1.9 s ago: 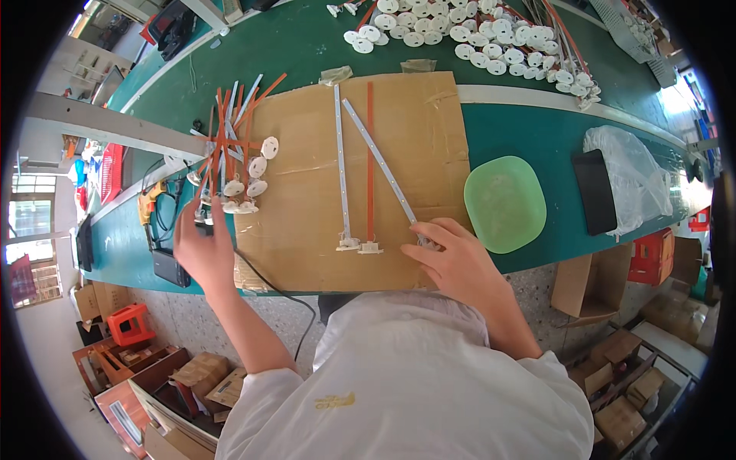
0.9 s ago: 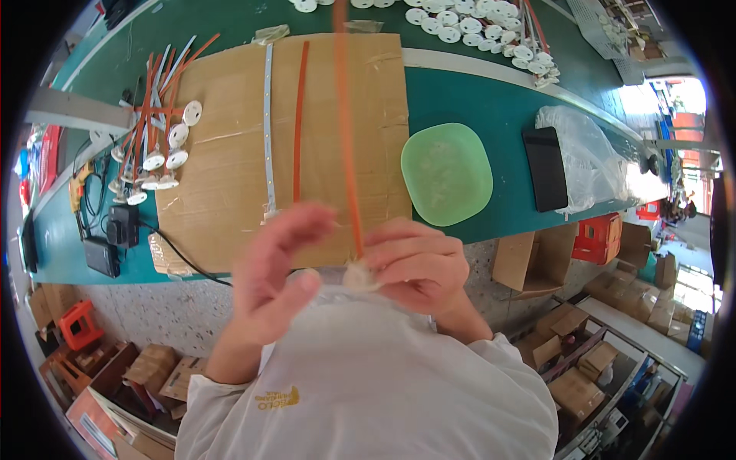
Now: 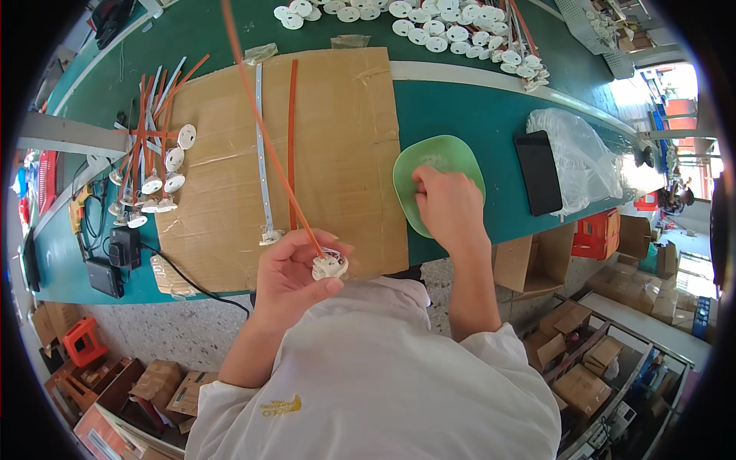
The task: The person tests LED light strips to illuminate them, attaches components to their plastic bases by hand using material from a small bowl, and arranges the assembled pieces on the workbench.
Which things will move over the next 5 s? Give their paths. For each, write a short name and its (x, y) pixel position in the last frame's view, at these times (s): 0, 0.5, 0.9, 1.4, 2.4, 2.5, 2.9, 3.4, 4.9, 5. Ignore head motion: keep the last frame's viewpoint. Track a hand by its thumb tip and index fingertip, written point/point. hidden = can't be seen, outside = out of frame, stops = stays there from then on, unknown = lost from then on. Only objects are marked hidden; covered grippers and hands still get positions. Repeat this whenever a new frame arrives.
LED strip with round white base: (271, 147) (216, 197) (204, 238) (195, 258) (215, 239) (215, 237) (211, 243) (208, 250) (118, 165) (118, 165)
left hand: (341, 286)/(333, 240) (308, 282)/(298, 231) (307, 293)/(290, 235) (303, 303)/(277, 258) (296, 305)/(272, 244) (295, 300)/(272, 244) (302, 306)/(274, 254) (294, 305)/(275, 263) (212, 224)/(196, 202) (256, 246)/(251, 214)
right hand: (429, 194)/(424, 182) (412, 210)/(410, 207) (335, 268)/(332, 263) (319, 281)/(317, 274) (321, 267)/(321, 265) (318, 270)/(320, 270) (319, 271)/(320, 270) (321, 274)/(325, 272) (342, 244)/(345, 237) (354, 223)/(362, 226)

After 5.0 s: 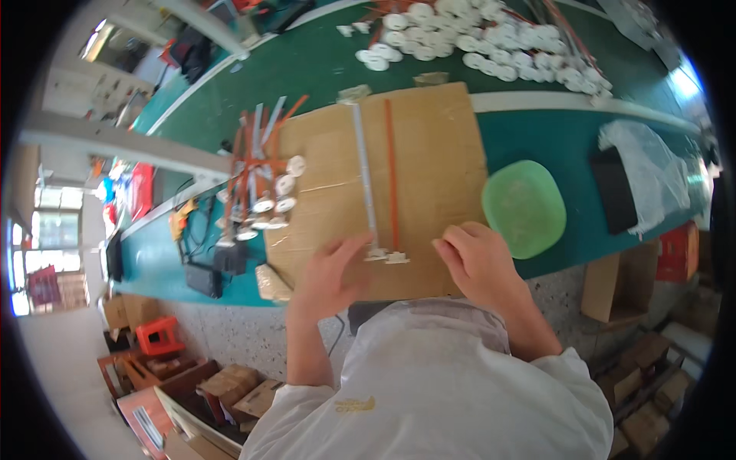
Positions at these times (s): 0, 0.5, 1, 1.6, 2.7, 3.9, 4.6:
LED strip with round white base: (366, 181) (359, 177) (449, 184) (486, 213) (375, 187) stops
orange-backed LED strip with round white base: (392, 179) (392, 179) (422, 185) (453, 163) stops
left hand: (359, 265)/(356, 237) (359, 262)/(364, 244) (427, 285)/(432, 246) (438, 306)/(456, 277) (403, 258)/(410, 232) (407, 266)/(412, 238) (407, 264)/(412, 232)
right hand: (447, 245)/(455, 247) (521, 199)/(532, 198) (273, 418)/(274, 408) (287, 434)/(286, 425) (540, 201)/(545, 186) (541, 191)/(538, 179) (535, 195)/(525, 188)

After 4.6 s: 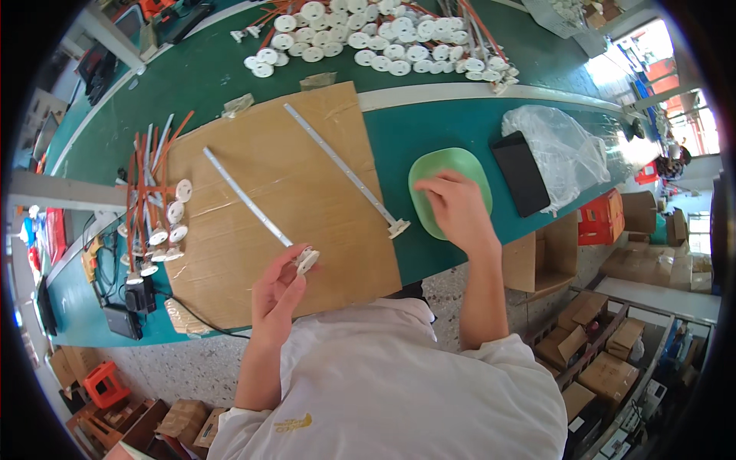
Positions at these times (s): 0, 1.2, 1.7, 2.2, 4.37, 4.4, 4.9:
LED strip with round white base: (253, 207) (272, 217) (259, 222) (237, 226) (193, 188) stops
orange-backed LED strip with round white base: (344, 168) (344, 168) (344, 168) (344, 168) (339, 171) (344, 169) (274, 183)
left hand: (305, 279)/(306, 245) (308, 317)/(317, 279) (310, 326)/(318, 283) (335, 333)/(314, 313) outside outside (339, 266)/(345, 240)
right hand: (437, 192)/(426, 186) (343, 303)/(337, 301) (334, 301)/(329, 302) (342, 325)/(329, 324) (368, 246)/(364, 212) (368, 248)/(363, 213) (344, 281)/(350, 258)

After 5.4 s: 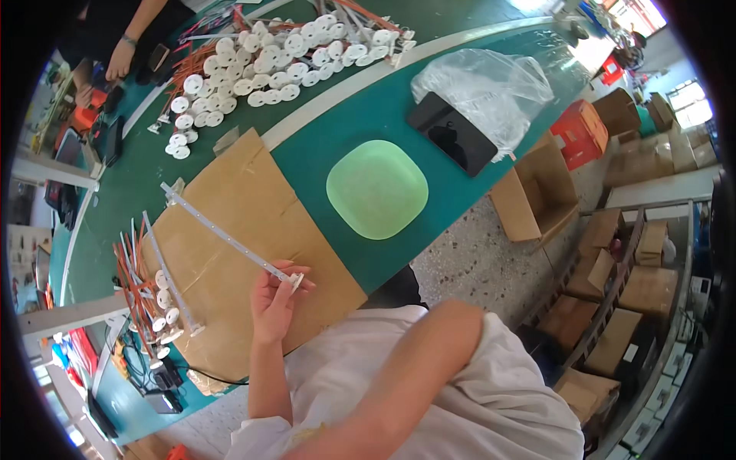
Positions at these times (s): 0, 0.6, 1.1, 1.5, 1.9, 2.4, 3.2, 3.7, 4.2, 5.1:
orange-backed LED strip with round white base: (228, 238) (242, 232) (244, 229) (242, 230) (243, 229) (236, 232) (234, 235) (235, 234) (218, 257) (183, 280)
left hand: (290, 279)/(291, 262) (304, 275)/(305, 259) (303, 276)/(308, 259) (299, 275)/(303, 260) (307, 278)/(306, 256) (301, 284)/(298, 257) (297, 282)/(296, 258) (301, 284)/(299, 259) (258, 284)/(264, 267) (180, 327)/(203, 294)
right hand: outside outside outside outside outside (393, 175)/(392, 165) (385, 171)/(384, 162) (390, 170)/(384, 165) (337, 238)/(333, 237) (282, 315)/(275, 304)

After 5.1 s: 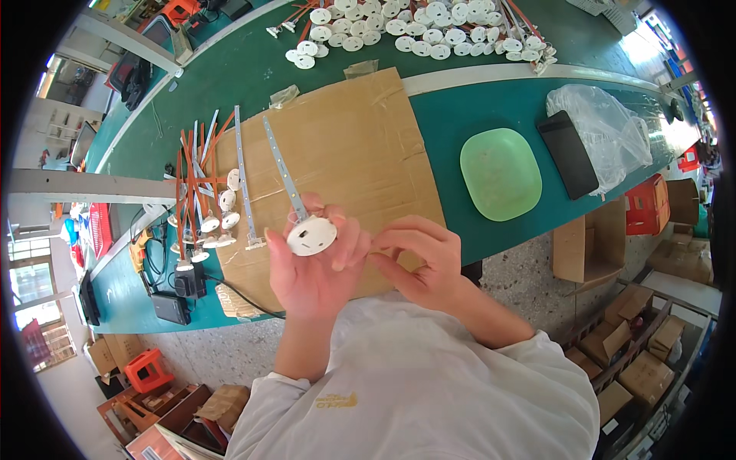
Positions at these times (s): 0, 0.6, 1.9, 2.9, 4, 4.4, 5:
LED strip with round white base: (243, 178) (243, 178) (243, 178) (243, 178) (255, 184) (178, 204) hidden
orange-backed LED strip with round white base: (286, 178) (303, 181) (263, 228) (293, 143) (264, 183) (186, 199) hidden
left hand: (263, 230)/(316, 200) (252, 243)/(319, 211) (336, 314)/(336, 252) (309, 237)/(291, 231) (276, 239)/(264, 242) (206, 236)/(192, 235) (230, 231)/(209, 229)
right hand: (379, 255)/(383, 240) (380, 269)/(385, 265) (381, 277)/(374, 275) outside outside outside (408, 303)/(419, 299)

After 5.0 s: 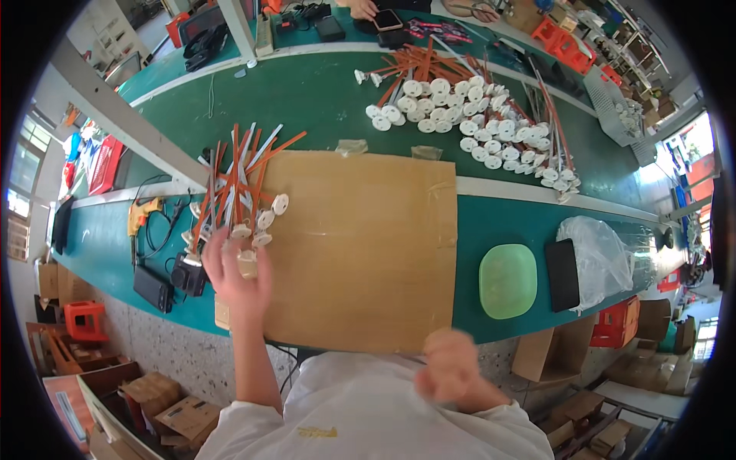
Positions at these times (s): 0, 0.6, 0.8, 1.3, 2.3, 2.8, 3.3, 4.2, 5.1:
bunch of orange LED strips with white bases: (443, 90) (443, 90) (443, 90) (443, 90) (436, 83) (437, 83) (440, 82) (440, 61) (452, 95)
left hand: (259, 247)/(241, 237) (390, 174)/(382, 171) (377, 166)/(372, 168) (379, 152)/(374, 160) (379, 149)/(376, 158) (371, 146)/(368, 156) (369, 142)/(367, 154) (370, 143)/(367, 152) (411, 163)/(408, 143)
right hand: (421, 365)/(433, 364) (503, 195)/(515, 203) (481, 125)/(493, 134) (432, 61)/(456, 51) (432, 80)/(444, 87) (433, 80)/(444, 77) (431, 83)/(445, 68) (445, 64)/(454, 58) (452, 99)/(464, 85)

